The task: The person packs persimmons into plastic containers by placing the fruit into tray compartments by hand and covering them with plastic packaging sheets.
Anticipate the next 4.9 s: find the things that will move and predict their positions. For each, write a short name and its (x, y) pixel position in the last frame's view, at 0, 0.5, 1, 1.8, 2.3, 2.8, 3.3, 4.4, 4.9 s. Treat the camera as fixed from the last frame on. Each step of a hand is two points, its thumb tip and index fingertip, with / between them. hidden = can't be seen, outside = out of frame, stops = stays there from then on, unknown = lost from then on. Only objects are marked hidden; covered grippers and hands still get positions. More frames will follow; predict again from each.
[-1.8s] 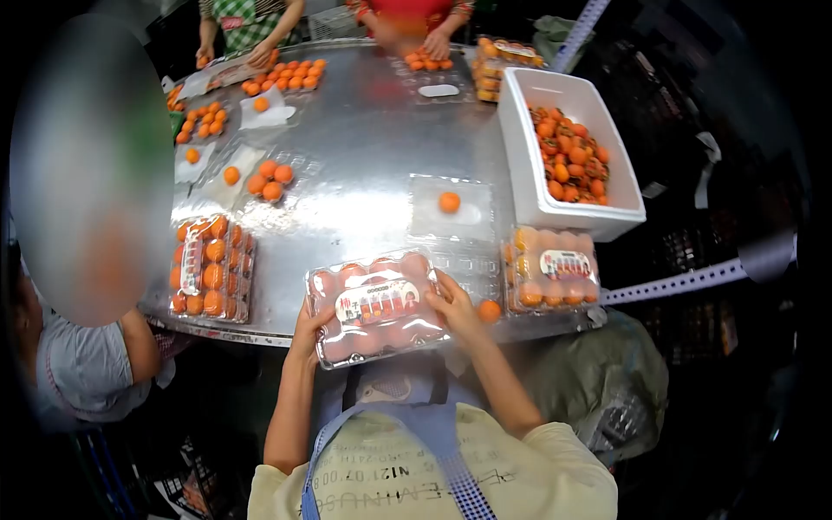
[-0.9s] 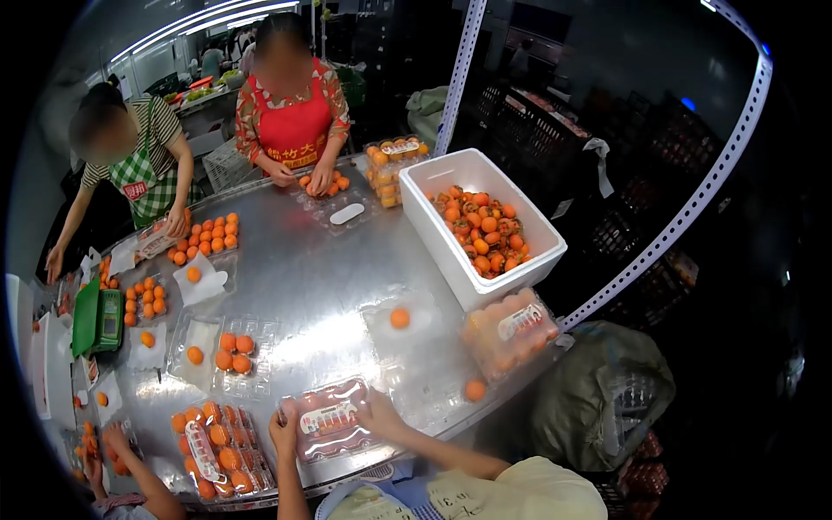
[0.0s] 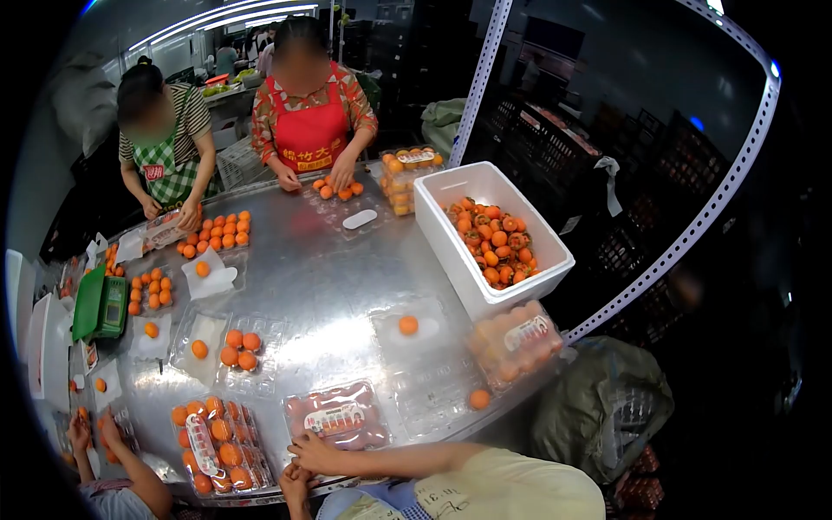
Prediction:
left hand: (306, 467)/(304, 463) (310, 466)/(306, 461) (309, 458)/(304, 453) (308, 457)/(302, 454) (333, 452)/(339, 450) (347, 448)/(355, 449) (344, 445)/(348, 446) (338, 441)/(342, 440) (337, 443)/(339, 447)
right hand: (304, 465)/(301, 461) (300, 466)/(297, 458) (310, 470)/(300, 456) (299, 465)/(292, 459) (362, 449)/(348, 431) (348, 448)/(333, 430) (347, 447)/(330, 429) (327, 446)/(307, 437) (325, 451)/(303, 441)

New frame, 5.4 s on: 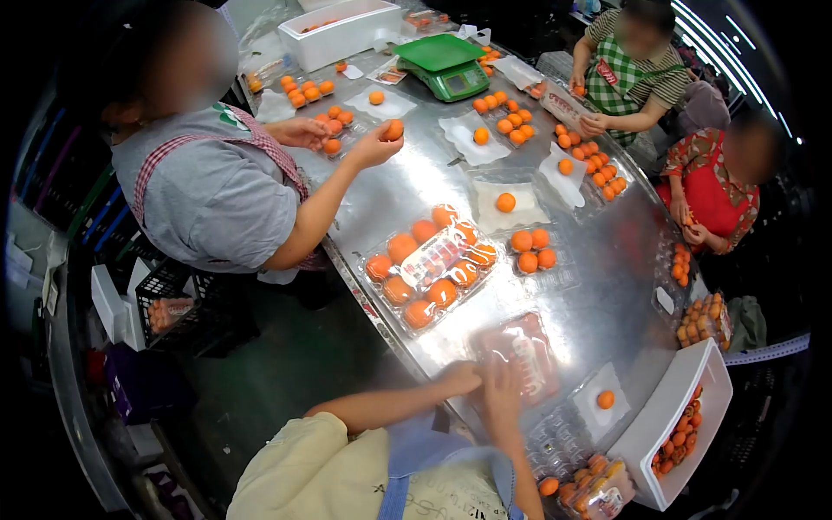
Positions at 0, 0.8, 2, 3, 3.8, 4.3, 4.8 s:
clear plastic clamshell container: (517, 360) (519, 360) (519, 377) (513, 390) stops
translucent white packaging sheet: (517, 361) (517, 361) (517, 361) (517, 361) (506, 382) (529, 369) (557, 350)
left hand: (479, 377)/(480, 379) (475, 348)/(473, 351) (458, 394)/(447, 400) (529, 333)/(522, 321) (493, 346)/(491, 332) (490, 342)/(490, 332) (478, 350)/(481, 342)
right hand: (486, 390)/(488, 364) (477, 358)/(478, 330) (599, 348)/(608, 342) (597, 354)/(604, 350) (531, 381)/(543, 370) (553, 375)/(556, 374) (579, 342)/(585, 336)

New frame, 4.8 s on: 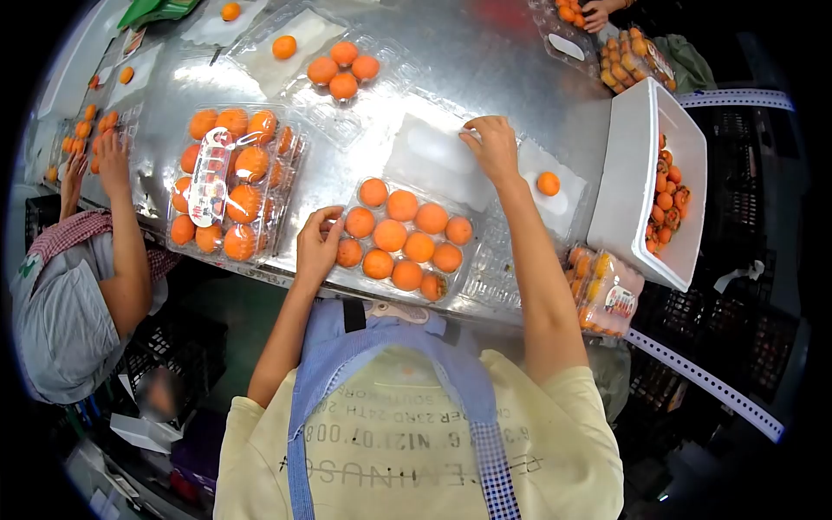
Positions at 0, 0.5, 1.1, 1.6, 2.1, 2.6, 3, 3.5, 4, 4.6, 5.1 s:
orange persimmon: (433, 286) (433, 286) (437, 288) (455, 284) (479, 274) hidden hidden hidden hidden hidden hidden
left hand: (340, 222)/(341, 210) (342, 222)/(341, 213) (336, 237)/(336, 226) (334, 239)/(335, 229) (334, 238)/(333, 229) (337, 236)/(336, 230) (337, 236)/(337, 231) (336, 247)/(334, 232) (332, 248)/(328, 229) (388, 270)/(393, 252) (373, 266)/(399, 266)
right hand: (465, 137)/(469, 126) (494, 216)/(496, 206) (430, 298)/(449, 275) (462, 289)/(458, 263) (476, 281)/(477, 260) (599, 227)/(594, 213) (456, 268)/(459, 251) (407, 296)/(418, 267) (406, 292)/(416, 264) (396, 296)/(416, 257) (390, 300)/(410, 258)

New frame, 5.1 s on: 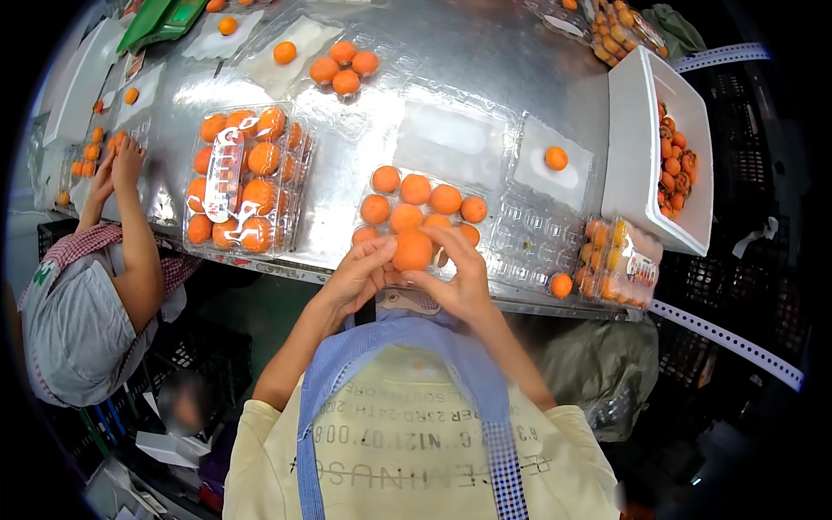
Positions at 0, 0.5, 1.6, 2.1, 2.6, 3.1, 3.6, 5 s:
orange persimmon: (406, 217) (406, 217) (406, 217) (406, 217) (403, 219) (397, 230) (386, 243) (489, 255)
left hand: (389, 242)/(415, 242) (384, 230)/(417, 229) (372, 225)/(391, 225) (344, 223)/(356, 219) (335, 224)/(346, 219) (342, 231)/(361, 227) (370, 249)/(380, 219) (499, 280)/(493, 239)
right hand: (409, 274)/(425, 229) (405, 274)/(429, 216) (486, 199)/(486, 201) (429, 217)/(435, 211) (402, 231)/(409, 204) (390, 245)/(412, 210) (378, 271)/(397, 222) (512, 255)/(479, 247)

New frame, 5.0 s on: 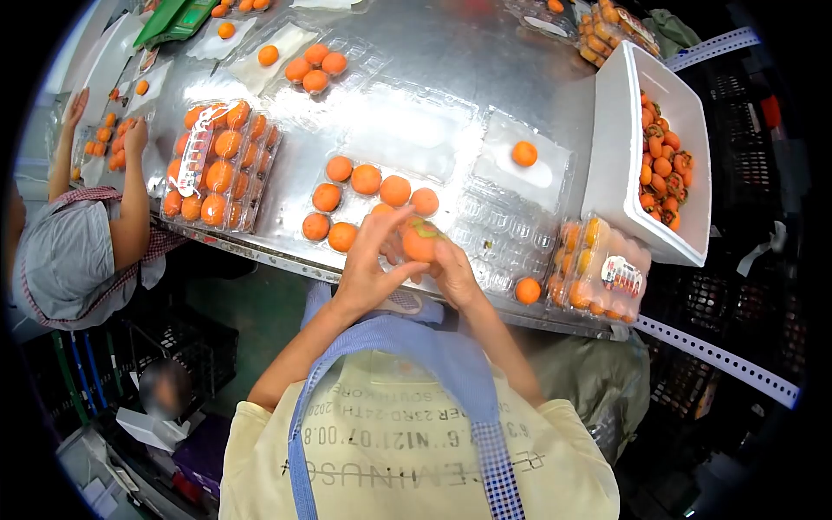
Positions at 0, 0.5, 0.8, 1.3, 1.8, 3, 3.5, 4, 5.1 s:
orange persimmon: (421, 240) (413, 241) (417, 233) (395, 220) (389, 211) (576, 177) hidden hidden hidden
orange persimmon: (424, 201) (424, 201) (424, 201) (424, 201) (424, 201) (424, 201) (424, 201) (426, 203) (386, 214)
left hand: (422, 263)/(412, 217) (414, 258)/(412, 222) (413, 253)/(408, 219) (382, 237)/(370, 203) (377, 228)/(367, 199) (380, 211)/(398, 221) (362, 209)/(371, 208) (325, 207)/(331, 202) (282, 192)/(292, 191)
right hand: (439, 238)/(411, 232) (435, 247)/(413, 238) (438, 239)/(416, 235) (411, 210)/(400, 222) (405, 203)/(395, 211) (597, 186)/(584, 168) (558, 184)/(541, 175) (419, 207)/(431, 187) (362, 212)/(379, 190)

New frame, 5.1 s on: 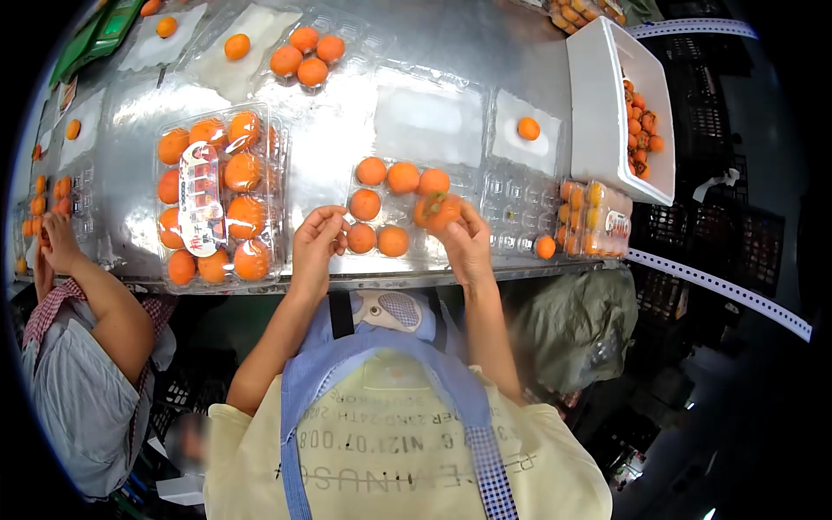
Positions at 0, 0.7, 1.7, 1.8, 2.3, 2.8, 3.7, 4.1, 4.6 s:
orange persimmon: (456, 218) (456, 218) (467, 221) (470, 224) (462, 234) (559, 178) hidden hidden hidden
orange persimmon: (403, 178) (403, 178) (403, 178) (403, 178) (403, 178) (403, 178) (397, 177) (416, 182) (428, 213)
left hand: (337, 216)/(344, 212) (360, 223)/(363, 215) (398, 228)/(398, 220) (435, 234)/(432, 221) (470, 258)/(458, 212) (459, 259)/(451, 221) (365, 222)/(369, 215) (387, 222)/(389, 212) (433, 231)/(427, 204)
right hand: (448, 224)/(444, 195) (560, 168)/(551, 165) (475, 238)/(487, 210) (478, 244)/(495, 214) (477, 261)/(488, 218) (576, 185)/(568, 168) (409, 195)/(408, 164) (429, 205)/(432, 166) (449, 243)/(449, 197)

